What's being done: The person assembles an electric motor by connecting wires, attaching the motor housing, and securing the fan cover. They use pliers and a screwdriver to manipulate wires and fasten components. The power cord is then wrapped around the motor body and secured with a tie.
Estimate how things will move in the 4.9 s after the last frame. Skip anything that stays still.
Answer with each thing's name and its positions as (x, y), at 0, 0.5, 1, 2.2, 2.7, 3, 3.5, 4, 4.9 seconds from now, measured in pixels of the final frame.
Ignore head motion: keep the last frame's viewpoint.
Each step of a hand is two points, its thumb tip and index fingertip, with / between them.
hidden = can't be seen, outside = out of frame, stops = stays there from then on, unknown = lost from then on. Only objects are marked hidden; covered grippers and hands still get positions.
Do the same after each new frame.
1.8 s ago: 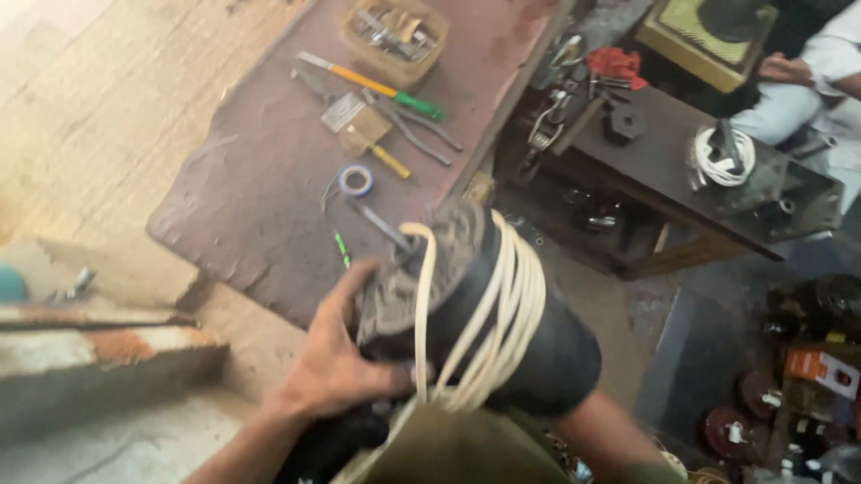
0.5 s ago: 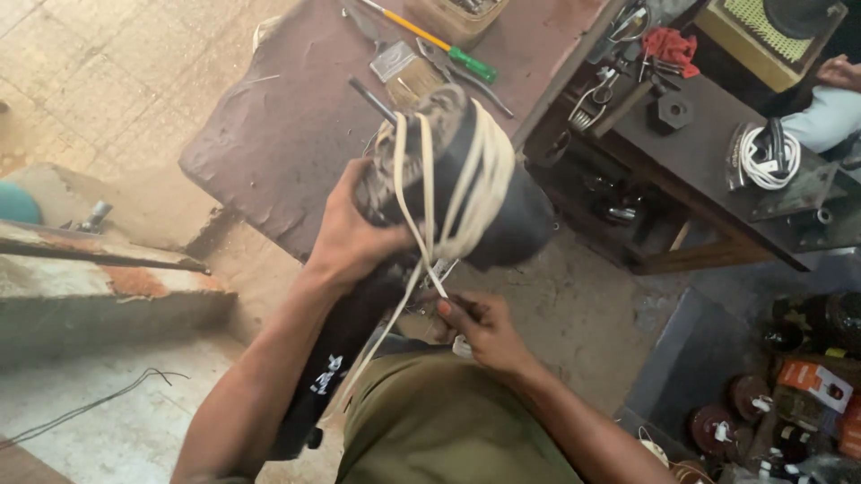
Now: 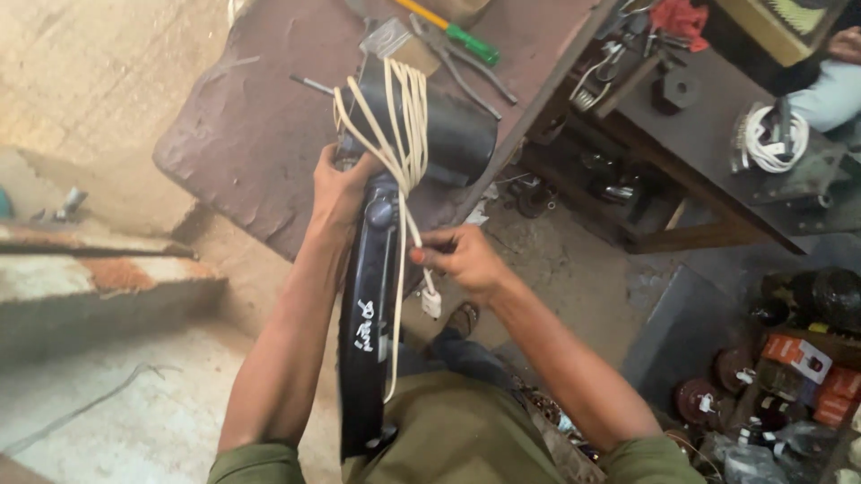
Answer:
black fan motor with stand arm: (386, 195) (355, 194) (347, 192) stops
cream power cord with white plug: (404, 141) (356, 134) (346, 127) (354, 135) (354, 137) (354, 137) (352, 141) (348, 132) (352, 141)
left hand: (382, 150)/(363, 142) (339, 143)/(360, 142) (323, 159)/(351, 155) (375, 319)/(359, 279) (363, 311)/(342, 283) (384, 301)/(356, 282) (375, 236)/(361, 226) (371, 228)/(363, 220) (362, 240)/(359, 207)
right hand: (413, 258)/(406, 245) (433, 240)/(424, 230) (426, 232)/(419, 222) (395, 254)/(389, 246) (381, 281)/(376, 244) (373, 300)/(375, 257) (388, 281)/(391, 249) (387, 226)/(387, 197) (383, 224)/(376, 202)

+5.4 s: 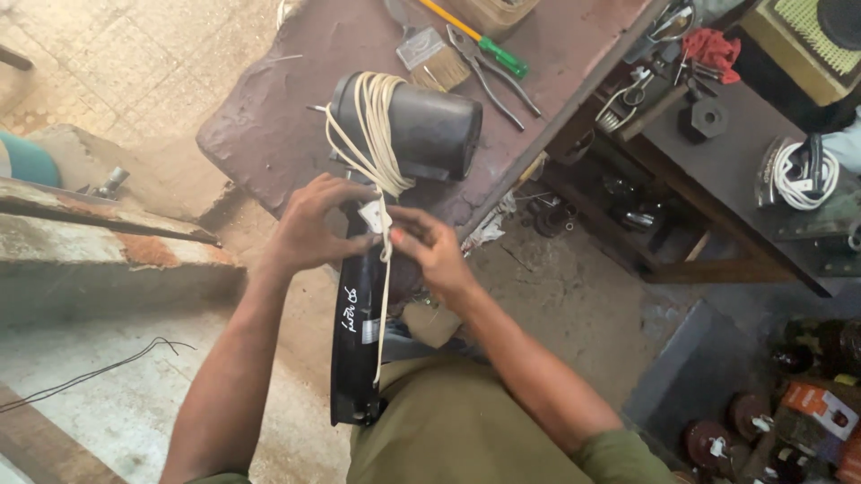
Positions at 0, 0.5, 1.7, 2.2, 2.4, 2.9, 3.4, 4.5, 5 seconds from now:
cream power cord with white plug: (377, 145) (382, 148) (366, 148) (366, 144) (372, 140) (374, 139) (374, 141) (369, 131) (370, 126)
left hand: (373, 235)/(375, 191) (371, 209)/(354, 174) (353, 172)/(314, 148) (279, 99)/(267, 97) (362, 192)/(347, 168) (370, 193)/(346, 161) (364, 189)/(357, 172) (341, 140)/(343, 132) (335, 130)/(341, 121)
right hand: (391, 236)/(387, 211) (379, 248)/(386, 216) (371, 188)/(379, 121) (377, 197)/(381, 133) (378, 203)/(384, 130) (383, 219)/(381, 126) (382, 213)/(380, 121) (364, 185)/(376, 105) (362, 173)/(377, 98)

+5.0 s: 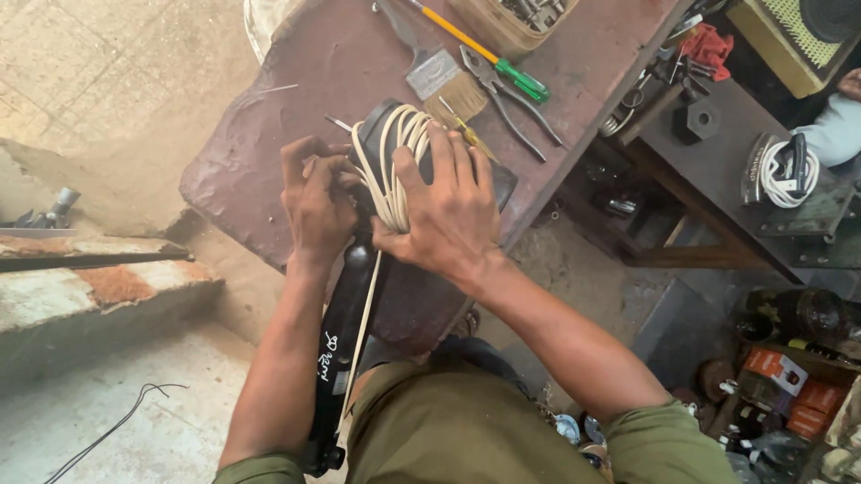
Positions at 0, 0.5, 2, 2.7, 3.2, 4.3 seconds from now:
black fan motor with stand arm: (366, 235) (369, 243) (361, 284) (384, 246) (378, 262) (383, 253)
white paint marker: hidden hidden outside (590, 441) (396, 273) (406, 277)
left hand: (340, 168)/(347, 159) (354, 170)/(335, 147) (360, 395)/(336, 375) (374, 411)/(369, 358) (405, 431)/(387, 367) (397, 428)/(380, 368)
right hand: (379, 222)/(399, 144) (376, 216)/(397, 141) outside (614, 465)/(599, 467) (382, 303)/(388, 296) (382, 303)/(390, 301)

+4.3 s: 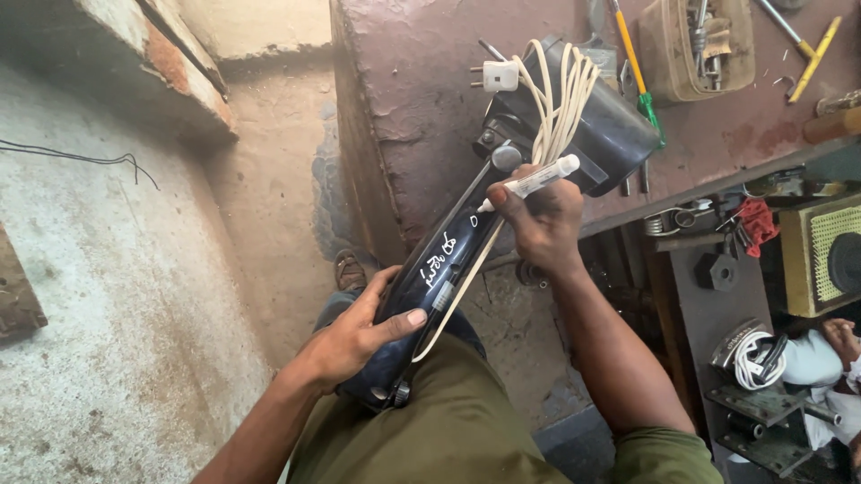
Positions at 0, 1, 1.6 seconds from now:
black fan motor with stand arm: (507, 164) (501, 163) (465, 178)
white paint marker: (531, 183) (582, 222) (741, 135)
left hand: (418, 314)/(408, 273) (406, 318)/(405, 279) (349, 349)/(367, 311)
right hand: (496, 191)/(496, 198) (551, 227)/(552, 212) (723, 185)/(734, 183)

